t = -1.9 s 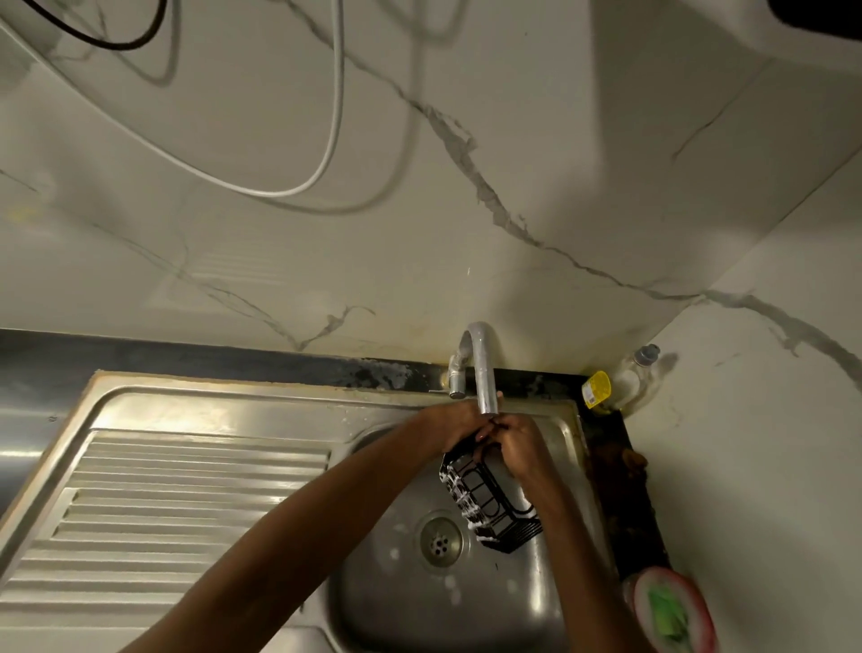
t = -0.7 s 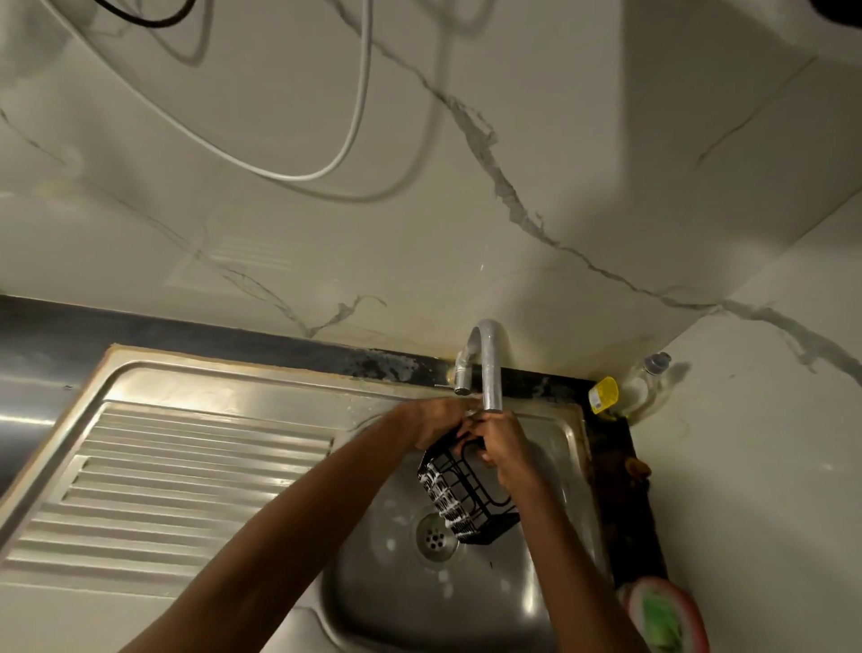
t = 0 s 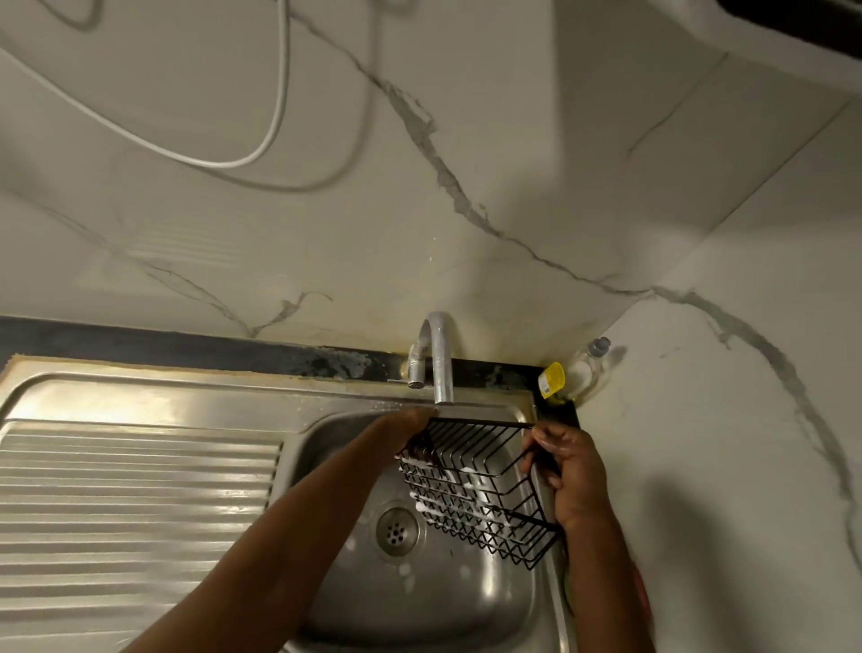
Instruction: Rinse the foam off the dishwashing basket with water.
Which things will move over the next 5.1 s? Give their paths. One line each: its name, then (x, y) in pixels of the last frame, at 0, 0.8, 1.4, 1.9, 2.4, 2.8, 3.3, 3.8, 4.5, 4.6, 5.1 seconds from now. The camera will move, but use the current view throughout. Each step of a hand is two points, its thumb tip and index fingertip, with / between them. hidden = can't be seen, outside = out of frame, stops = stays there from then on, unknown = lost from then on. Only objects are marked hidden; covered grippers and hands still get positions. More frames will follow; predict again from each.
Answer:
black wire basket: (478, 487) (437, 489) (454, 479) (462, 469) (423, 484) (440, 499) (457, 465) (433, 474) (444, 464) (452, 461) (436, 466)
left hand: (439, 414)/(434, 434) (448, 404)/(447, 437) (455, 403)/(459, 422) (465, 390)/(454, 393) (441, 404)/(445, 423) (457, 418)/(454, 444) (443, 404)/(444, 433) (427, 382)/(428, 410) (453, 390)/(464, 410) (463, 389)/(475, 413) (444, 391)/(449, 413)
right hand: (532, 434)/(523, 445) (442, 413)/(425, 428) (498, 414)/(487, 423) (525, 409)/(514, 422) (462, 419)/(452, 417) (463, 423)/(450, 440) (498, 424)/(484, 415) (435, 414)/(428, 392) (492, 400)/(474, 403) (507, 399)/(488, 400) (487, 408)/(473, 403)

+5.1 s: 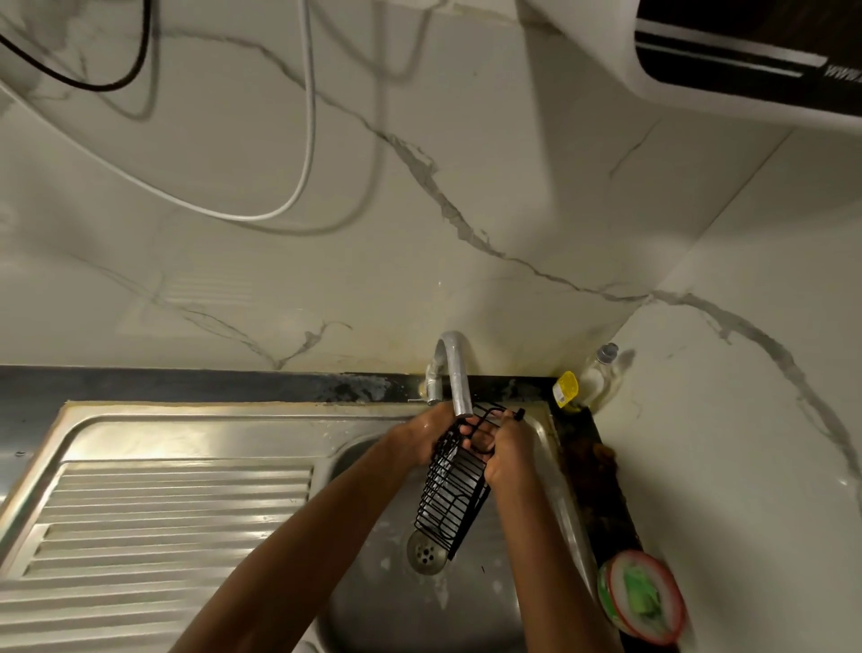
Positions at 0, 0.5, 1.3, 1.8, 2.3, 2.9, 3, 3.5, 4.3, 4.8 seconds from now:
black wire basket: (461, 478) (465, 495) (494, 445) (484, 457) (491, 468) (456, 474) (457, 475) (481, 472) (471, 464) (483, 464)
left hand: (462, 406)/(469, 425) (461, 420)/(474, 437) (493, 421)/(500, 431) (425, 412)/(444, 437) (453, 422)/(463, 450) (461, 413)/(472, 429) (458, 418)/(475, 436) (477, 434)/(484, 468) (398, 429)/(410, 455) (407, 417)/(427, 443)
right hand: (505, 418)/(491, 414) (502, 433)/(492, 428) (544, 396)/(523, 401) (558, 426)/(543, 431) (559, 435)/(542, 443) (499, 413)/(477, 417) (497, 414)/(474, 418) (531, 427)/(509, 431) (541, 434)/(527, 456) (564, 434)/(547, 464)

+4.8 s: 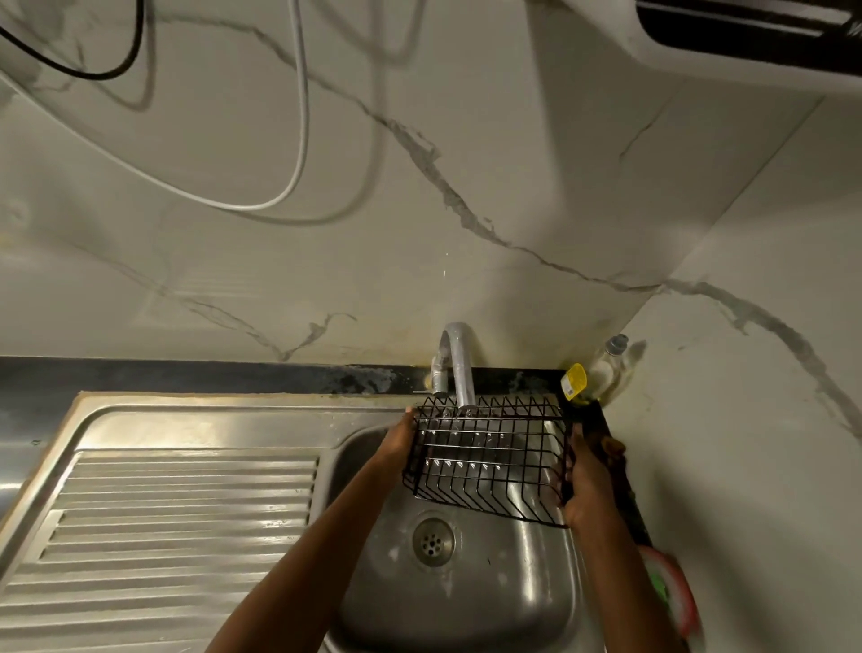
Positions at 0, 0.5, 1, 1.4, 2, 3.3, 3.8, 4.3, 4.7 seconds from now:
black wire basket: (488, 456) (485, 466) (469, 464) (486, 466) (465, 467) (474, 460) (453, 455) (472, 456) (494, 470)
left hand: (411, 409)/(432, 435) (477, 416)/(483, 441) (463, 408)/(474, 441) (491, 385)/(500, 409) (456, 410)/(483, 427) (471, 415)/(489, 434) (444, 400)/(465, 429) (452, 412)/(468, 439) (440, 402)/(445, 432)
right hand: (570, 427)/(552, 458) (515, 392)/(493, 421) (518, 398)/(490, 427) (529, 395)/(502, 415) (524, 399)/(505, 411) (523, 402)/(501, 423) (505, 400)/(486, 416) (525, 411)/(489, 429) (578, 448)/(562, 479)

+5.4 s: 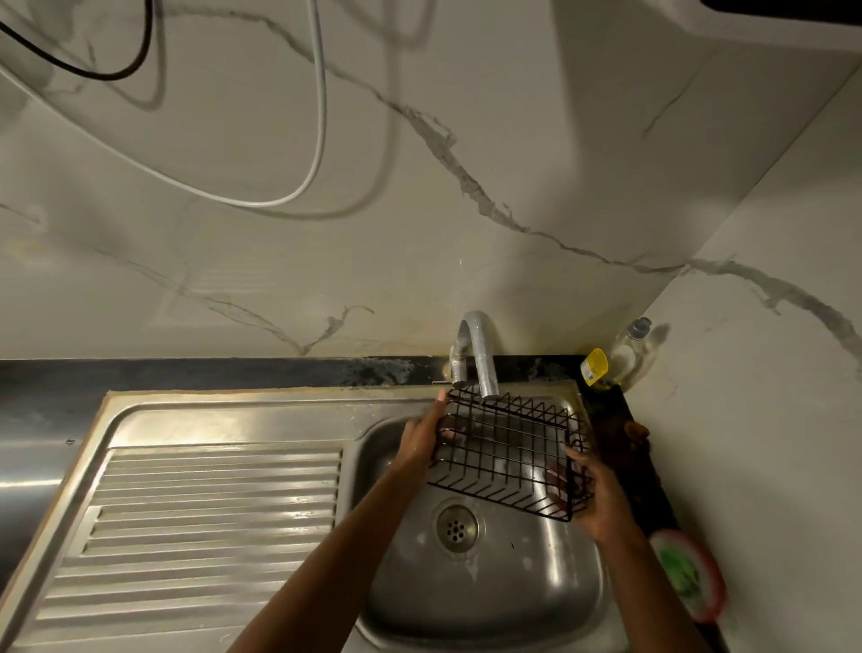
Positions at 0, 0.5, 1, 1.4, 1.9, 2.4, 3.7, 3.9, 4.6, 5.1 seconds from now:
black wire basket: (509, 450) (551, 454) (515, 467) (454, 443) (441, 447) (432, 445) (430, 447) (434, 446) (507, 436) (452, 453)
left hand: (452, 398)/(463, 422) (510, 378)/(502, 377) (461, 394)/(484, 424) (439, 406)/(443, 423) (452, 408)/(447, 418) (441, 404)/(441, 416) (382, 396)/(388, 432) (365, 416)/(378, 444) (435, 421)/(446, 435) (401, 451)/(410, 463)
right hand: (566, 456)/(562, 459) (605, 479)/(593, 488) (570, 472)/(561, 477) (496, 409)/(482, 427) (443, 387)/(442, 423) (449, 389)/(446, 429) (485, 417)/(479, 451) (494, 409)/(486, 435) (567, 411)/(570, 396) (480, 414)/(525, 413)

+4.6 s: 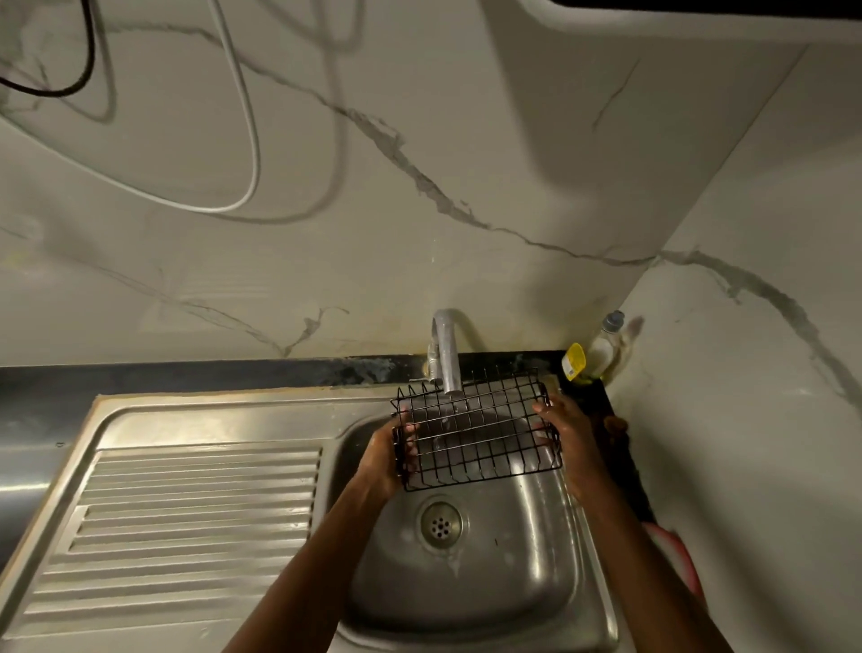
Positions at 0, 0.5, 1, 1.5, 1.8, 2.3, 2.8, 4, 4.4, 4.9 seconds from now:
black wire basket: (477, 432) (423, 449) (408, 443) (438, 446) (423, 450) (432, 453) (417, 446) (412, 438) (413, 443) (416, 449)
left hand: (407, 419)/(418, 432) (374, 448)/(381, 460) (360, 445)/(366, 451) (374, 452)/(375, 455) (376, 460)/(375, 461) (404, 436)/(406, 444) (433, 434)/(425, 430) (419, 432)/(415, 420) (429, 428)/(427, 419) (410, 429)/(409, 427)
right hand: (531, 406)/(541, 391) (448, 410)/(496, 409) (432, 428)/(459, 398) (425, 456)/(444, 420) (450, 445)/(461, 413) (455, 420)/(482, 417) (425, 378)/(411, 409) (413, 375)/(413, 403) (426, 380)/(413, 410) (459, 446)/(445, 454)

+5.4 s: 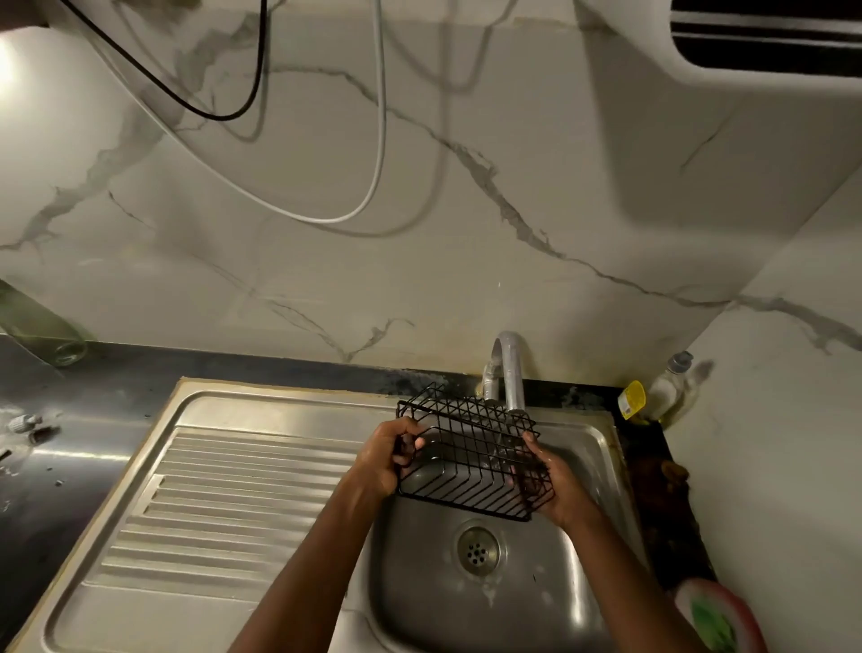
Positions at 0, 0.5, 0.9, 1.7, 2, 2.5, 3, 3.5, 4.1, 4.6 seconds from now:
black wire basket: (473, 455) (514, 468) (498, 489) (480, 474) (473, 471) (467, 453) (465, 476) (468, 479) (462, 450) (472, 465)
left hand: (423, 437)/(424, 438) (473, 429)/(466, 443) (469, 449)/(459, 450) (447, 467)/(438, 470) (438, 457)/(430, 464) (448, 437)/(423, 443) (452, 454)/(434, 465) (458, 460)/(438, 466) (438, 411)/(420, 438) (445, 414)/(440, 444)
right hand: (520, 441)/(513, 454) (559, 457)/(577, 455) (548, 476)/(557, 472) (529, 462)/(532, 457) (525, 444)/(523, 461) (459, 421)/(494, 417) (503, 437)/(504, 443) (524, 443)/(525, 443) (448, 404)/(468, 384) (516, 422)/(517, 447)

